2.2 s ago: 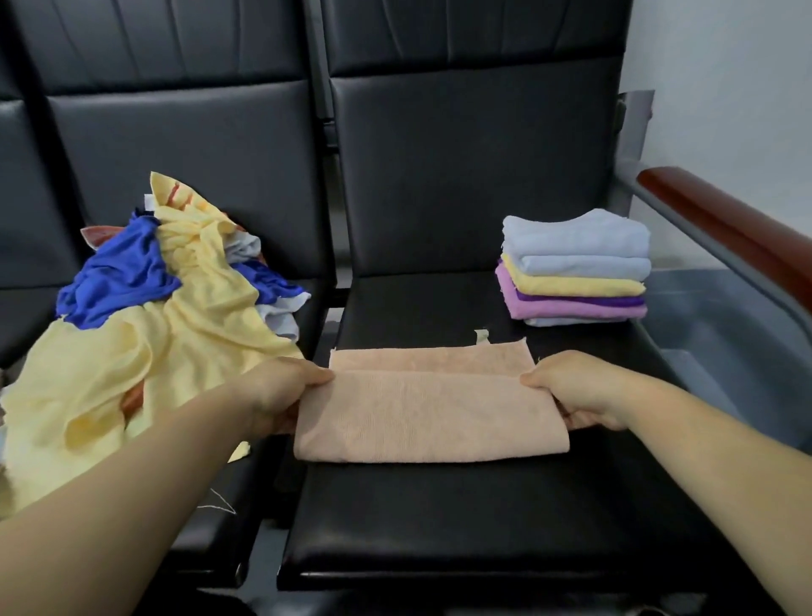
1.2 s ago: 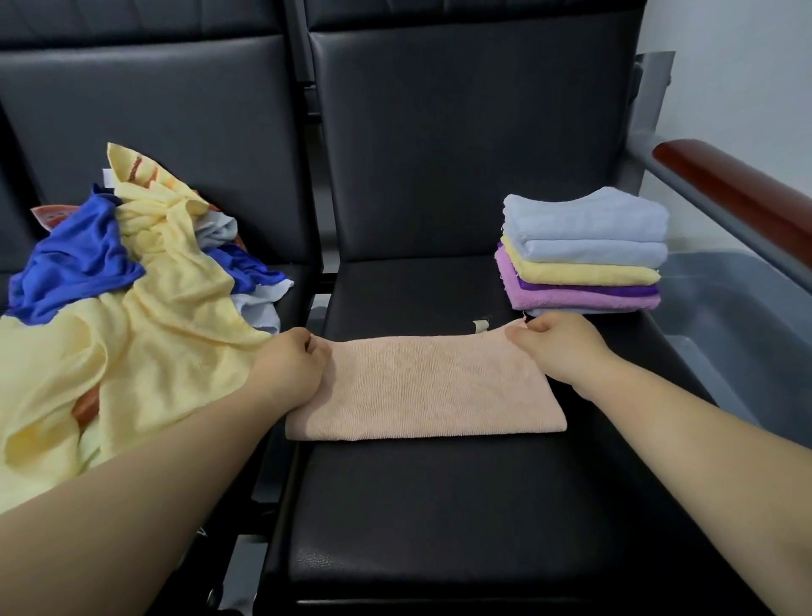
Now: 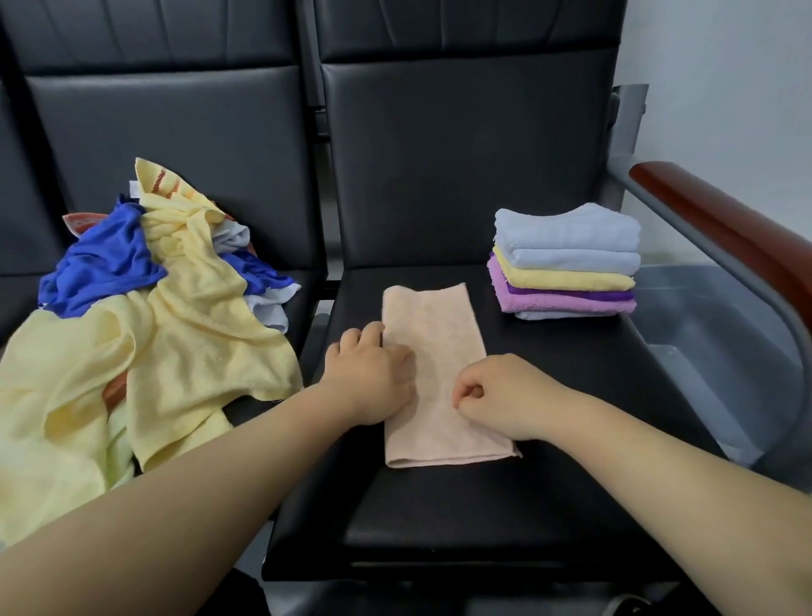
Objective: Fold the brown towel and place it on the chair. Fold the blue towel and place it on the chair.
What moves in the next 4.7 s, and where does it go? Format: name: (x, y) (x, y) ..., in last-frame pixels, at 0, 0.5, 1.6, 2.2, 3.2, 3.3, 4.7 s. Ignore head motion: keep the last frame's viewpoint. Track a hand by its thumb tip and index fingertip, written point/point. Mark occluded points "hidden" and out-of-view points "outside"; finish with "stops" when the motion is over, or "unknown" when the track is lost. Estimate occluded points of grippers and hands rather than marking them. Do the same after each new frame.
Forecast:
light brown towel: (438, 375) (440, 373) (426, 397) (425, 393) (492, 273) (526, 226) (566, 202)
left hand: (415, 379)/(408, 355) (378, 440)/(418, 414) (371, 347)/(375, 361) (364, 383)/(377, 382) (445, 279)/(450, 264) (476, 232)/(484, 215) (138, 297)/(114, 264)
right hand: (466, 398)/(458, 411) (467, 401)/(453, 409) (477, 393)/(453, 371) (466, 371)/(467, 366) (545, 259)/(549, 271) (580, 215)/(587, 233) (220, 285)/(235, 264)

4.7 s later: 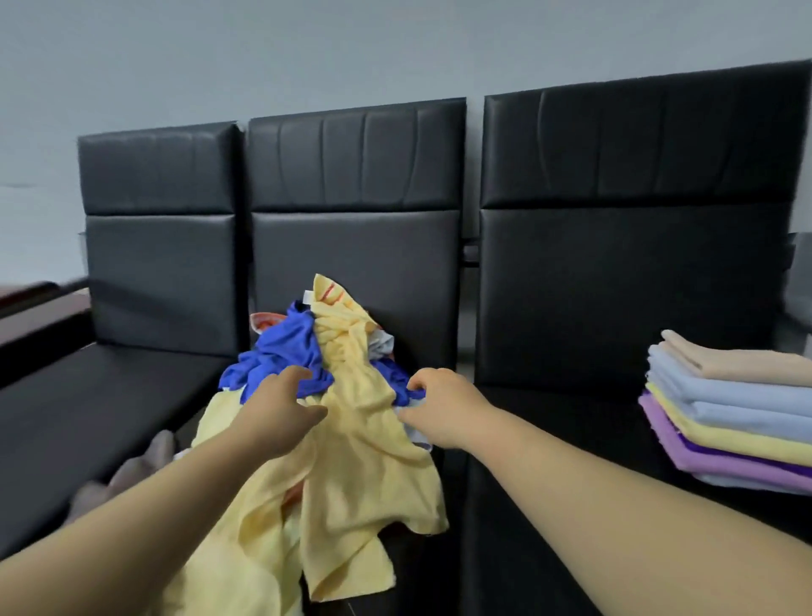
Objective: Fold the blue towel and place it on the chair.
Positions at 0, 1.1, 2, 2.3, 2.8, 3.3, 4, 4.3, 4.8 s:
royal blue towel: (282, 352) (412, 402) (546, 463) (546, 450) (534, 454) (534, 436) (564, 403) (558, 488) (566, 547)
left hand: (326, 407)/(308, 372) (447, 289)/(449, 314) (476, 331)/(500, 339) (495, 346)/(500, 348) (471, 323)/(446, 349) (445, 315)/(443, 327) (462, 395)/(455, 421) (452, 443)/(450, 476) (456, 495)/(464, 511)
right hand: (400, 408)/(408, 384) (445, 403)/(439, 389) (743, 420)/(722, 399) (748, 378)/(721, 349) (716, 408)/(713, 410) (701, 339)/(693, 331) (725, 427)/(725, 433) (711, 495)/(772, 537) (720, 555)/(759, 572)

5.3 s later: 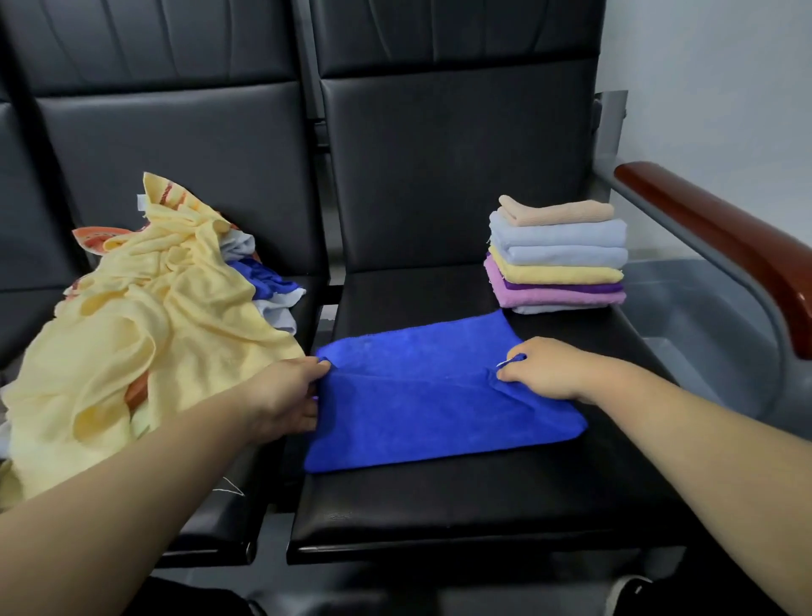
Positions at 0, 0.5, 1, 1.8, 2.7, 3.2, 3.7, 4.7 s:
royal blue towel: (425, 396) (444, 388) (443, 379) (443, 377) (445, 375) (442, 382) (444, 384) (447, 373)
left hand: (327, 367)/(344, 377) (326, 344)/(334, 352) (324, 330)/(324, 354) (329, 329)/(326, 349) (329, 377)/(338, 379) (342, 398)/(340, 379) (343, 393)/(332, 387) (429, 366)/(417, 338)
right hand: (500, 371)/(526, 372) (513, 335)/(514, 341) (528, 325)/(528, 326) (524, 305)/(527, 331) (546, 348)/(540, 308) (551, 350)/(546, 323) (545, 351)/(538, 341) (481, 393)/(477, 393)

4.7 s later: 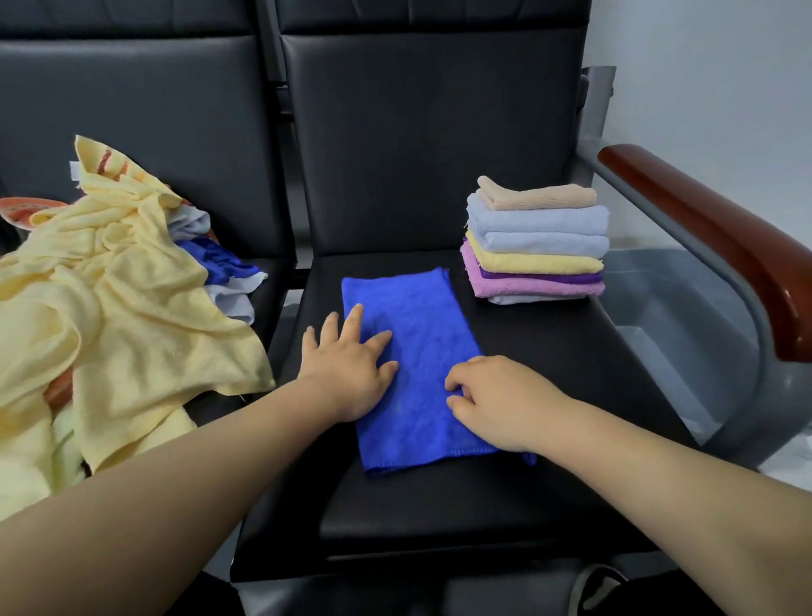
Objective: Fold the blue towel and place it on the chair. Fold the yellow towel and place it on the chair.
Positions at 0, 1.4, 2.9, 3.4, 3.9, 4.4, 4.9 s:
royal blue towel: (416, 368) (396, 393) (384, 365) (498, 188) (523, 205) (542, 201) (542, 201)
yellow towel with red stripes: (142, 292) (142, 292) (142, 292) (142, 292) (142, 292) (142, 292) (136, 319)
left hand: (398, 360)/(387, 330) (316, 382)/(315, 385) (317, 332)/(316, 340) (424, 142)/(423, 155) (474, 166)/(456, 182) (259, 253)/(237, 236) (86, 313)/(70, 295)
right hand: (452, 392)/(448, 390) (455, 396)/(445, 391) (422, 328)/(437, 343) (561, 149)/(563, 166) (565, 152)/(586, 175) (368, 230)/(386, 208) (172, 332)/(194, 326)

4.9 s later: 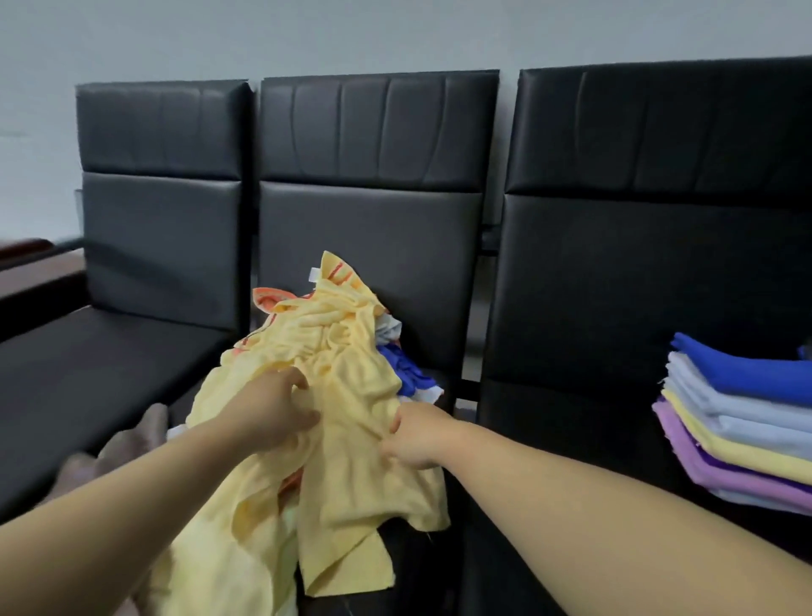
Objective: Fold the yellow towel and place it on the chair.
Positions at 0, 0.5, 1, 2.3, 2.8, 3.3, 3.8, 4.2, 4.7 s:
yellow towel with red stripes: (353, 425) (359, 424) (465, 336) (594, 424) (618, 417) (600, 405) (624, 407) (603, 407) (605, 431)
left hand: (317, 411)/(307, 390) (368, 401)/(359, 380) (476, 285)/(483, 310) (714, 293)/(715, 302) (754, 358)/(729, 383) (791, 195)/(810, 251) outside (790, 412)/(769, 374) (757, 377)/(737, 358)
right hand: (381, 447)/(396, 443) (390, 363)/(405, 376) (603, 251)/(605, 267) outside outside outside outside outside outside

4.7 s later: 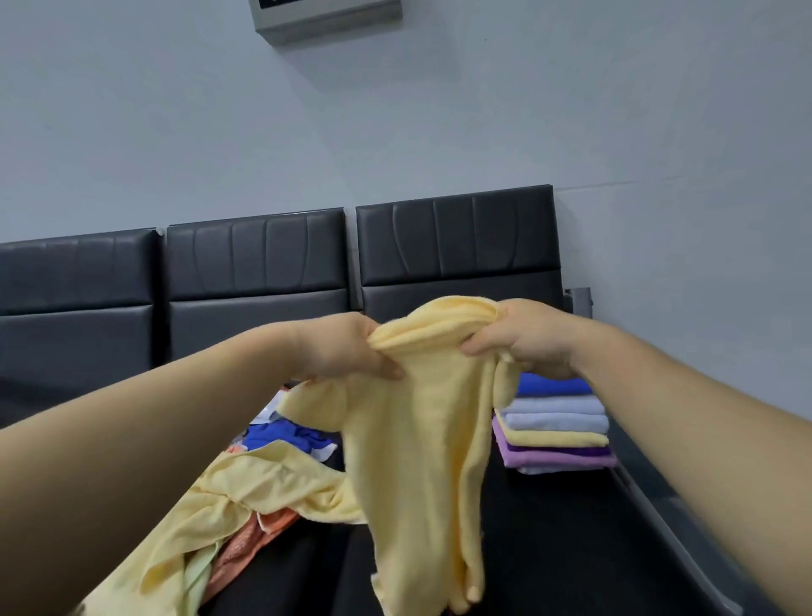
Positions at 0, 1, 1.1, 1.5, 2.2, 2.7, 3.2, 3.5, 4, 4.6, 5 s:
yellow towel with red stripes: (419, 438) (452, 442) (428, 445) (436, 425) (463, 528) (464, 544) (473, 611) (479, 599) (484, 615) (484, 610) outside
left hand: (401, 378)/(400, 370) (409, 383)/(410, 361) (393, 394)/(394, 372) (364, 344)/(361, 343) (403, 545)/(390, 523) (427, 533)/(409, 509) (428, 611)/(417, 605) (438, 550)/(423, 544) (440, 520)/(420, 539) (437, 541)/(414, 546) (437, 543)/(416, 548)
right hand: (459, 352)/(455, 348) (496, 367)/(501, 366) (490, 366)/(486, 364) (482, 352)/(486, 355) (500, 562)/(492, 526) (504, 542)/(507, 535) (532, 612)/(523, 602) (523, 580)/(520, 571) (513, 501)/(544, 525) (504, 516)/(506, 505) (530, 505)/(533, 502)

